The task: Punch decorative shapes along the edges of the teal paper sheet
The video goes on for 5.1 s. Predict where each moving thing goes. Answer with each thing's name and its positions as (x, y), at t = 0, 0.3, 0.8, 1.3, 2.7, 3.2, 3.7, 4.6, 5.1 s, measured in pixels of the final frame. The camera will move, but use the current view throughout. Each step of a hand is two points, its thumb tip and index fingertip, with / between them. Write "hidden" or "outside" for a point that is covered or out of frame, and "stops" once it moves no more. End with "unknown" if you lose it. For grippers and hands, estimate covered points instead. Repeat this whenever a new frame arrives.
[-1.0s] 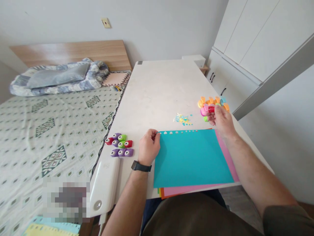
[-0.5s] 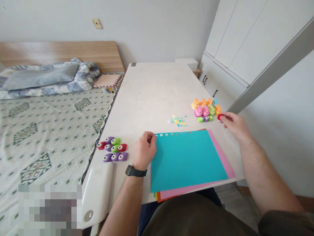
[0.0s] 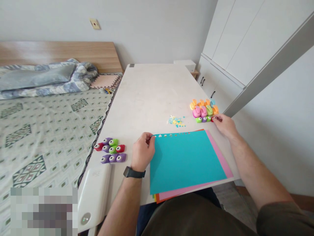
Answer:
small purple craft punch: (121, 158) (121, 158) (121, 158) (121, 158) (121, 158) (121, 158) (121, 158) (121, 158) (128, 148)

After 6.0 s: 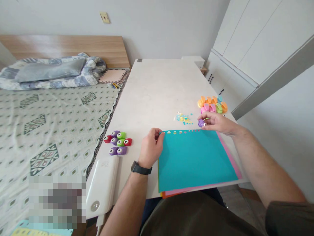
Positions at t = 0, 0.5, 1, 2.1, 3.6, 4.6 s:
small purple craft punch: (202, 123) (204, 125) (204, 128) (203, 132) stops
right hand: (202, 129)/(198, 121) (204, 131)/(199, 122) (204, 134)/(197, 125) (204, 139)/(197, 131) (204, 138)/(199, 132) (203, 138)/(199, 133)

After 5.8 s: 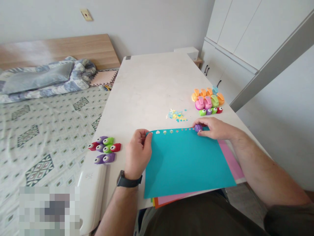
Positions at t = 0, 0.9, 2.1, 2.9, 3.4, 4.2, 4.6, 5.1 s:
right hand: (199, 134)/(192, 129) (198, 130)/(193, 125) stops

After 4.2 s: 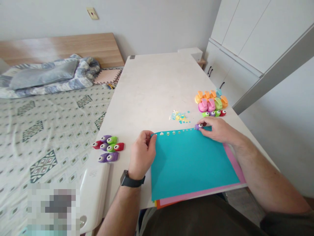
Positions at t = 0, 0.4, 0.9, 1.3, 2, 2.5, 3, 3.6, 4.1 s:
small purple craft punch: (199, 126) (199, 125) (199, 126) (200, 122) (200, 120) (202, 118) (202, 116) (204, 118) (202, 121)
right hand: (201, 130)/(197, 127) (201, 130)/(197, 127) (201, 130)/(198, 126) (199, 125)/(199, 122) (200, 122)/(199, 119) (202, 120)/(202, 116) (204, 116)/(203, 114) (203, 123)/(201, 113) (203, 126)/(198, 117)

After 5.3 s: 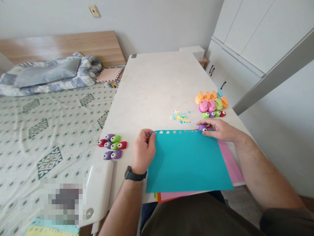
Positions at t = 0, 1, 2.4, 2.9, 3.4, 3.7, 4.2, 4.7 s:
small purple craft punch: (203, 128) (228, 103) (227, 113) stops
small red craft punch: (122, 146) (122, 146) (122, 146) (120, 148) (124, 137) (164, 124) (205, 119) (204, 124)
right hand: (203, 133)/(196, 125) (227, 107)/(229, 98) (191, 117)/(187, 110) (117, 154)/(117, 152) (122, 141)/(123, 137) (164, 130)/(162, 120) (205, 126)/(201, 116) (205, 130)/(199, 121)

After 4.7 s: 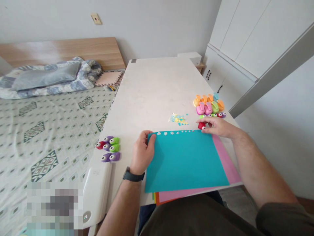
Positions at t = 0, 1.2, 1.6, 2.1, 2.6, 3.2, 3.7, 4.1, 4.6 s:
small red craft punch: (202, 126) (200, 126) (201, 130) (200, 131) (200, 132) (201, 133) (201, 132) (200, 131) (202, 126)
right hand: (202, 132)/(196, 123) (200, 132)/(194, 123) (201, 136)/(193, 127) (201, 138)/(194, 130) (200, 138)/(195, 132) (199, 139)/(196, 135) (199, 138)/(197, 134) (199, 138)/(196, 133) (200, 131)/(196, 124)

